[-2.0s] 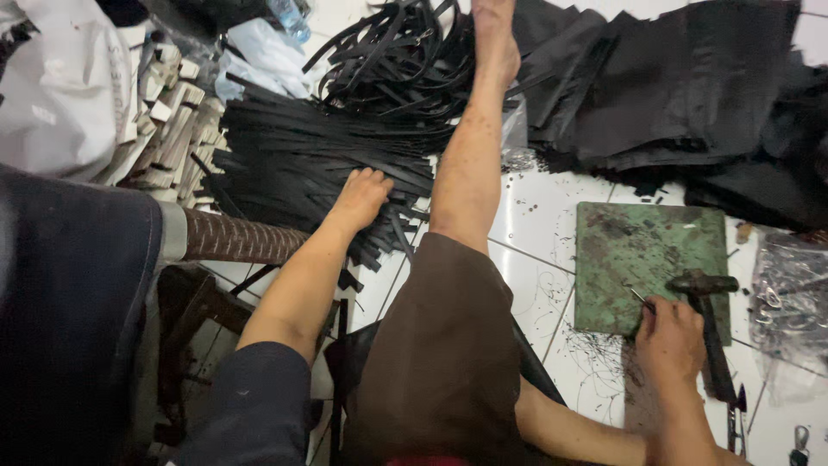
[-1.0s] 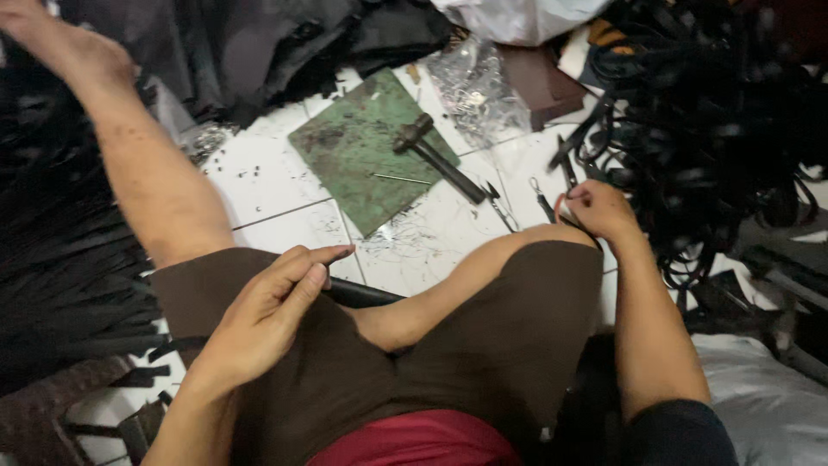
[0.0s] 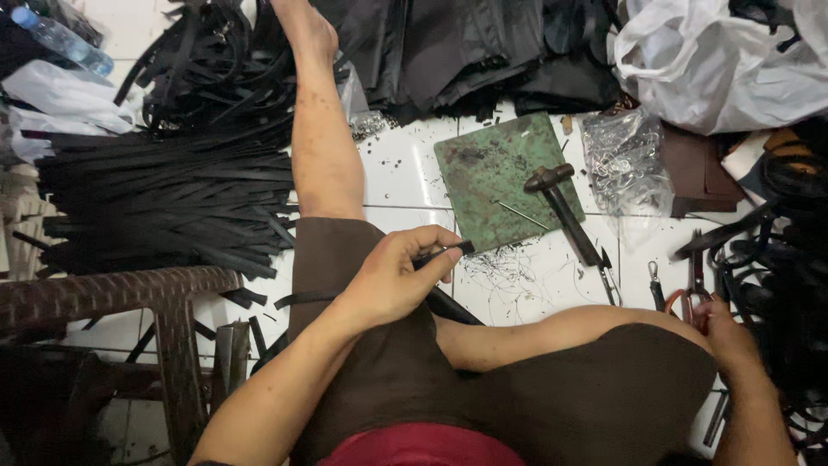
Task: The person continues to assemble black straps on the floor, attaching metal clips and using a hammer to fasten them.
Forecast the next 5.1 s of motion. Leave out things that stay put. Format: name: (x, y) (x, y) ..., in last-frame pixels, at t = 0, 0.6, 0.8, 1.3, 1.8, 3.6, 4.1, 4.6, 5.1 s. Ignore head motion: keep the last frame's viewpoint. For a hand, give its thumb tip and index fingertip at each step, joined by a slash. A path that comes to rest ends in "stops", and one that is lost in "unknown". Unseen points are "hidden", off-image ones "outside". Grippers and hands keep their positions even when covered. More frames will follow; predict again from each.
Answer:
black strap: (330, 295) (324, 301) (327, 302) (335, 300) (334, 300) (425, 242) (336, 267) (347, 275) (349, 278)
orange-handled scissors: (695, 287) (612, 323) (507, 348) (497, 350) (526, 331) (698, 299) stops
metal swivel clip: hidden hidden hidden hidden hidden hidden (614, 218) (505, 257) (501, 260)
left hand: (458, 252)/(463, 256) (452, 269)/(470, 252) (452, 280)/(472, 262) (453, 282)/(467, 270) (451, 277)/(467, 265) (390, 104)/(392, 95) (464, 250)/(465, 250) (483, 264)/(485, 262) (485, 268)/(484, 269)
right hand: (686, 336)/(697, 317) (595, 373)/(606, 324) (529, 387)/(492, 352) (518, 384)/(482, 350) (525, 362)/(530, 365) (627, 219)/(629, 217) (627, 220)/(626, 214) (507, 260)/(507, 252) (507, 259)/(497, 252)

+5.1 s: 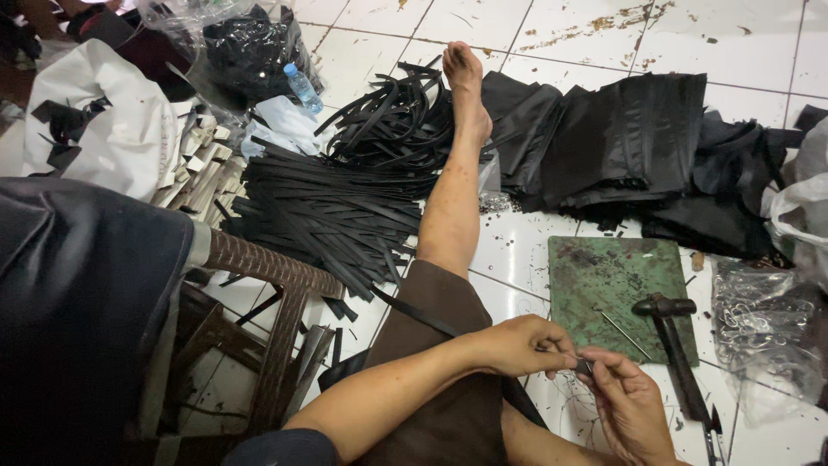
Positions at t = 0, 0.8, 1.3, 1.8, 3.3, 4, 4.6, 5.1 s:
black strap: (437, 325) (447, 328) (447, 333) (448, 336) (461, 337) (451, 333) (479, 281) (486, 300)
metal swivel clip: (590, 366) (582, 361) (592, 381) (587, 374) (594, 379) (600, 380) (577, 331) (581, 332)
left hand: (573, 365)/(572, 366) (578, 362)/(566, 364) (574, 368)/(571, 380) (568, 368)/(572, 363) (575, 367)/(572, 371) (564, 360)/(563, 365) (438, 251)/(446, 245) (552, 327)/(554, 325)
right hand: (597, 368)/(588, 356) (584, 364)/(588, 360) (571, 378)/(572, 353) (579, 372)/(572, 370) (584, 377)/(582, 374) (584, 377)/(584, 374) (568, 327)/(573, 334) (571, 332)/(579, 335)

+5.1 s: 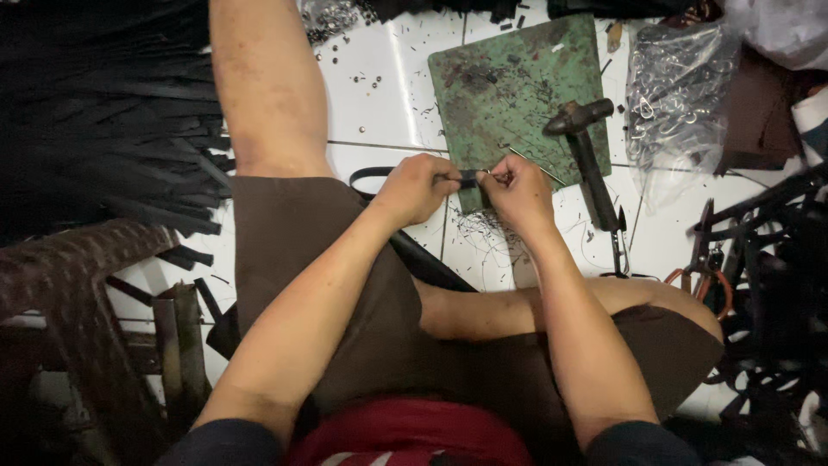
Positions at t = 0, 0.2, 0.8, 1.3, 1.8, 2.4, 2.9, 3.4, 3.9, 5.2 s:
black strap: (373, 175) (374, 175) (380, 178) (385, 179) (386, 177) (390, 180) (468, 204) (440, 225) (476, 231) (491, 214)
orange-handled scissors: (701, 263) (701, 263) (701, 263) (701, 263) (701, 263) (701, 263) (701, 263) (726, 295) (578, 379) (794, 339)
metal swivel clip: (492, 176) (493, 175) (494, 176) (494, 178) (494, 178) (497, 176) (539, 197) (531, 201) (523, 208) (530, 197)
left hand: (459, 185)/(461, 181) (459, 182)/(461, 173) (463, 179)/(468, 170) (467, 185)/(470, 181) (468, 182)/(469, 185) (492, 213)/(486, 213) (496, 258)/(504, 238) (522, 281)/(530, 272) (527, 297)/(538, 292) (510, 274)/(527, 262)
right hand: (481, 180)/(489, 179) (480, 180)/(489, 178) (485, 183)/(487, 180) (484, 185)/(485, 182) (489, 187)/(485, 183) (488, 179)/(489, 174) (674, 233)/(688, 220) (707, 314)/(741, 295) (585, 414)/(556, 360) (748, 335)/(778, 323)

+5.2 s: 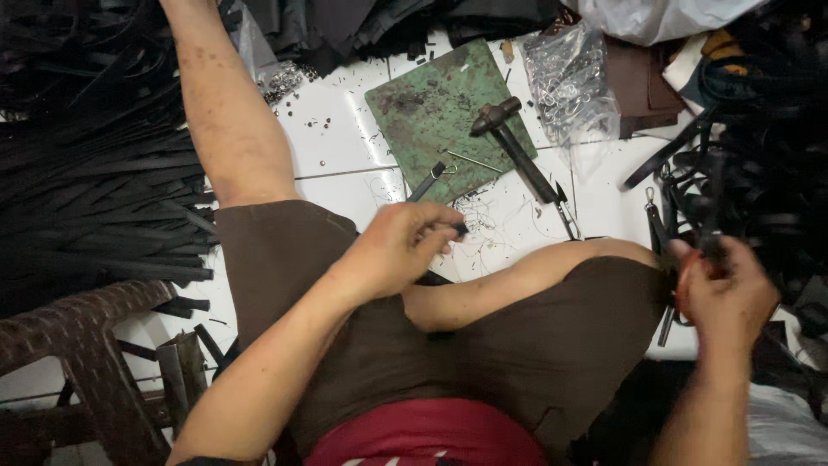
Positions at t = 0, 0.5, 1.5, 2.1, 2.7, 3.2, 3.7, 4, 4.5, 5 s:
black strap: (420, 189) (421, 185) (419, 230) (437, 220) (429, 216) (424, 212) (414, 207) (412, 186) (414, 177) (401, 179)
orange-handled scissors: (709, 249) (662, 245) stops
metal swivel clip: (446, 168) (447, 163) (441, 184) (464, 200) (463, 210) (455, 208) (456, 204) (442, 186) (433, 173) (430, 170)
left hand: (448, 233)/(460, 222) (418, 208)/(410, 196) (432, 192)/(438, 185) (447, 200)/(447, 200) (434, 224)/(437, 223) (435, 217)/(430, 214) (427, 215)/(426, 207) (413, 187)/(407, 193) (405, 172)/(399, 183) (383, 125)/(387, 140)
right hand: (683, 262)/(702, 244) (605, 193)/(612, 181) (441, 193)/(441, 187) (454, 210)/(455, 197) (454, 215)/(445, 208) (454, 217)/(451, 208) (450, 209)/(448, 204) (438, 190)/(435, 189) (429, 177)/(432, 175) (425, 171)/(423, 169)

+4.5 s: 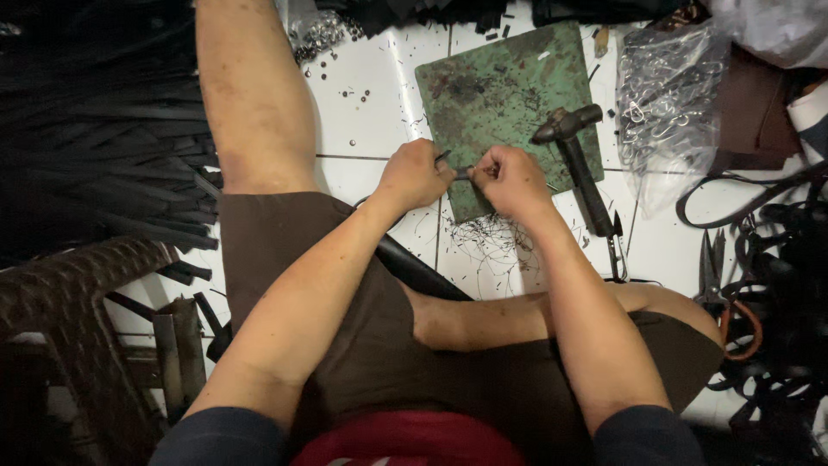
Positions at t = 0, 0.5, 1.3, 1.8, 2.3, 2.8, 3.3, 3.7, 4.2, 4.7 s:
black strap: (455, 173) (441, 176) (367, 187) (373, 180) stops
thin metal punch: hidden hidden hidden hidden (516, 158) (544, 173) (516, 158) (545, 152) (497, 164) (488, 165)
left hand: (447, 167)/(436, 176) (435, 125)/(435, 135) (458, 174)/(458, 170) (454, 179)/(454, 182) (457, 180)/(455, 185) (459, 182)/(457, 185) (458, 181)/(459, 182) (458, 181)/(458, 183) (458, 180)/(456, 183) (456, 181)/(450, 173)
right hand: (473, 176)/(477, 174) (470, 172)/(469, 170) (473, 177)/(475, 166) (473, 176)/(475, 167) (518, 172)/(522, 161) (534, 185)/(545, 178) (508, 166)/(519, 151) (541, 163)/(542, 136) (487, 162)/(479, 161) (477, 165)/(473, 165)

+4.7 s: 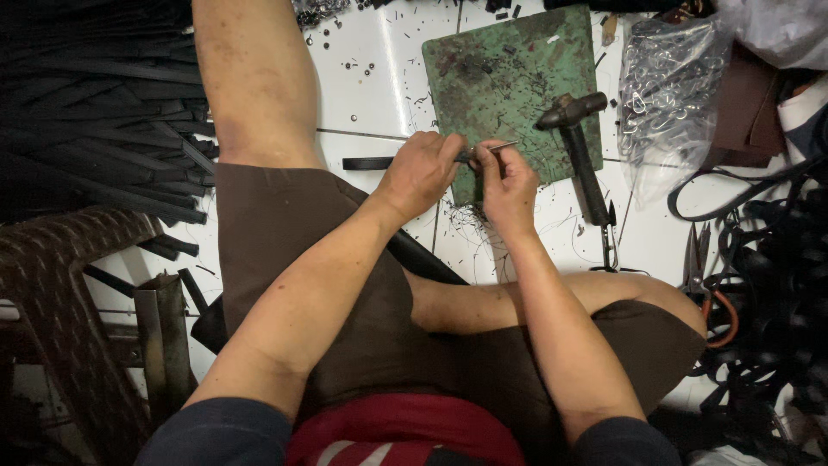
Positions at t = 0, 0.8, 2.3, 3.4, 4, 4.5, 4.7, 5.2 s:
black strap: (375, 163) (381, 163) (378, 165) (505, 253) outside outside hidden hidden
metal swivel clip: (476, 157) hidden hidden (534, 258) hidden hidden hidden hidden
thin metal punch: (494, 148) (488, 150) (475, 157) hidden hidden (516, 148) (522, 139) (530, 144)
hammer: (580, 151) (580, 151) (530, 163) (577, 150) stops
left hand: (459, 164)/(453, 154) (481, 159)/(490, 140) (470, 161)/(475, 160) (488, 275)/(492, 266) outside outside outside (166, 120)/(150, 107)
right hand: (483, 147)/(478, 147) (472, 156)/(471, 159) (535, 175)/(541, 153) (492, 255)/(481, 273) (524, 157)/(528, 151) (522, 158)/(531, 152) (528, 150)/(534, 144) (545, 172)/(550, 160)

